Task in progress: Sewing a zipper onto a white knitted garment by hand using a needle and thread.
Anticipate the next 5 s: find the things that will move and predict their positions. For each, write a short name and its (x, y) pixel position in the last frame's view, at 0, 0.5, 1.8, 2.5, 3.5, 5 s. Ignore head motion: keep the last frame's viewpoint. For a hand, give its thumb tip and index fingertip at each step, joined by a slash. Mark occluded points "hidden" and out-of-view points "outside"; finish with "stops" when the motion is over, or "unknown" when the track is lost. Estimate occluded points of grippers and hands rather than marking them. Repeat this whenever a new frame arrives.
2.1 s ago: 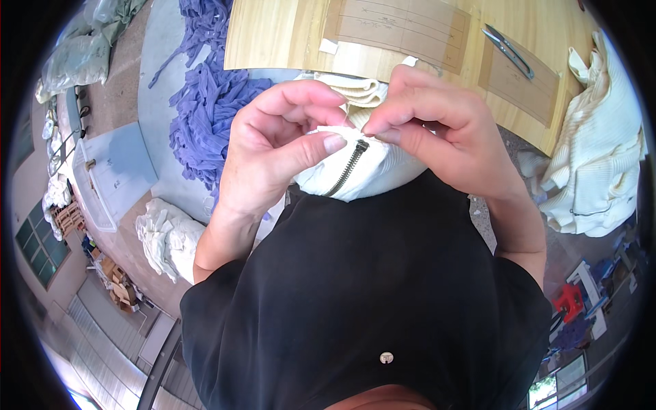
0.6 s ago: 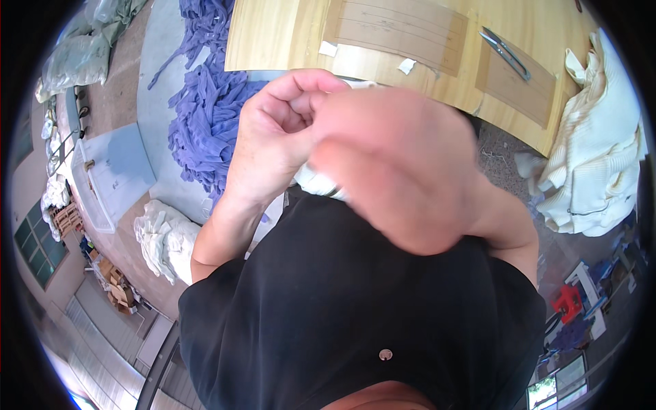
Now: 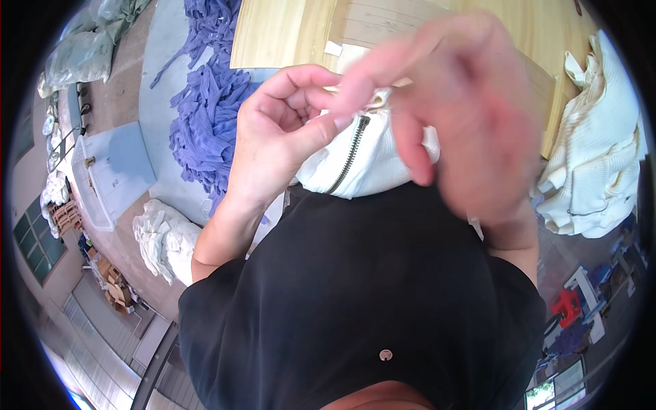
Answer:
white knitted garment with zipper: (367, 152) (376, 139) (344, 150) (358, 162) (376, 165) (366, 152)
sewing needle: hidden hidden hidden hidden (401, 149) (388, 137)
left hand: (343, 117)/(337, 76) (341, 109)/(337, 73) (383, 101)/(387, 107) (382, 134)/(396, 122) (379, 159)/(380, 144) (350, 155)/(361, 138)

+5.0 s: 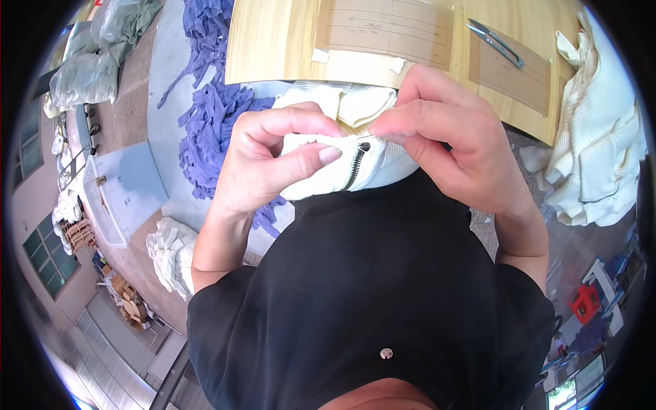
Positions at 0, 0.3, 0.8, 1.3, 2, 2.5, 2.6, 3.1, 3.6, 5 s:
white knitted garment with zipper: (348, 154) (349, 154) (354, 158) (353, 152) (373, 142) (373, 138) (371, 141) (371, 138) (379, 139) (364, 153)
sewing needle: (366, 135) (364, 138) (373, 138) (354, 121) hidden hidden hidden hidden hidden hidden
white sewing thread: hidden hidden hidden hidden (425, 68) (439, 42) (426, 55) (390, 93) (414, 11) (375, 125)
left hand: (333, 158)/(342, 141) (332, 159)/(341, 142) (341, 157)/(351, 143) (346, 132)/(352, 114) (347, 136)/(351, 125) (346, 140)/(350, 128) (349, 141)/(351, 130) (347, 137)/(351, 126) (343, 136)/(347, 128) (350, 147)/(353, 136)
right hand: (405, 130)/(385, 131) (400, 129)/(383, 129) (395, 131)/(383, 127) (381, 101)/(371, 97) (560, 8)/(534, 13) (522, 18)/outside (444, 63)/(418, 50) (398, 50)/(390, 61) unknown

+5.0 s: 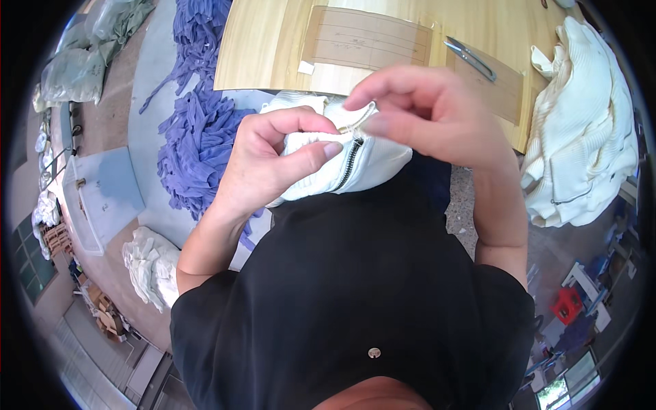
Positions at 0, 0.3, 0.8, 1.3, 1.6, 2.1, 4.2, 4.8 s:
white knitted garment with zipper: (346, 156) (349, 152) (339, 161) (345, 153) (346, 153) (343, 166) (340, 148) (322, 167)
sewing needle: hidden hidden (355, 142) (347, 124) (351, 123) (333, 161) hidden hidden
white sewing thread: (358, 128) (386, 85) (378, 112) (369, 141) (370, 142) hidden (391, 77) (378, 38)
left hand: (334, 150)/(337, 140) (329, 159)/(333, 148) (320, 163)/(327, 151) (317, 176)/(327, 162) (317, 176)/(325, 165) (310, 178)/(323, 166) (303, 167)/(308, 155) (310, 158)/(302, 148)
right hand: (372, 127)/(368, 122) (410, 57)/(409, 56) (370, 147)/(350, 119) (367, 124)/(352, 123) (367, 119)/(351, 116) (356, 152)/(329, 144) (439, 76)/(427, 70) (332, 153)/(330, 149)

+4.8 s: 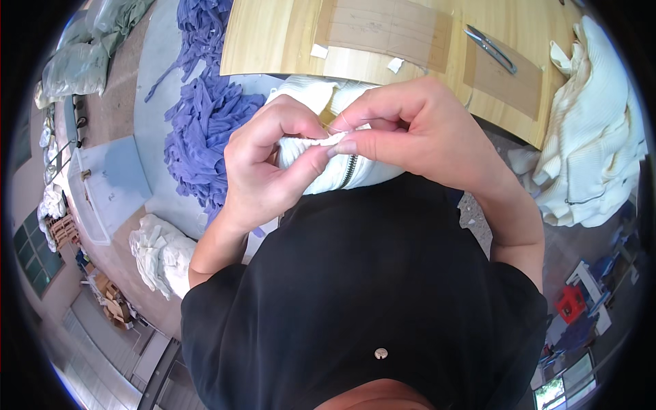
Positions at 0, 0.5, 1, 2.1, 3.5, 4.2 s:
white knitted garment with zipper: (338, 159) (366, 139) (362, 122) stops
metal thread snips: (491, 49) (491, 49) (491, 49) (491, 49) (497, 79) (482, 53)
white sewing thread: (403, 22) outside (534, 4) hidden (486, 63) (498, 76)
left hand: (325, 148)/(317, 138) (386, 97)/(398, 56) outside/(495, 7) unknown
right hand: (351, 145)/(348, 140) outside unknown

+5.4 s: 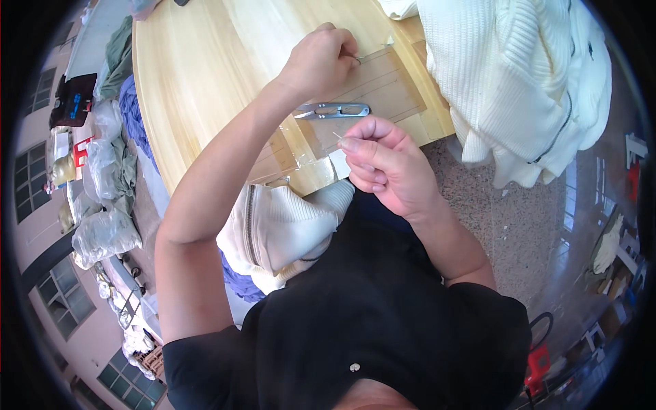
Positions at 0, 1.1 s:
sewing needle: (360, 59) (195, 248)
white sewing thread: (337, 136) (265, 292)
left hand: (351, 60)/(350, 53) (197, 256)/(193, 250)
right hand: (351, 142)/(350, 145) (277, 382)/(285, 382)

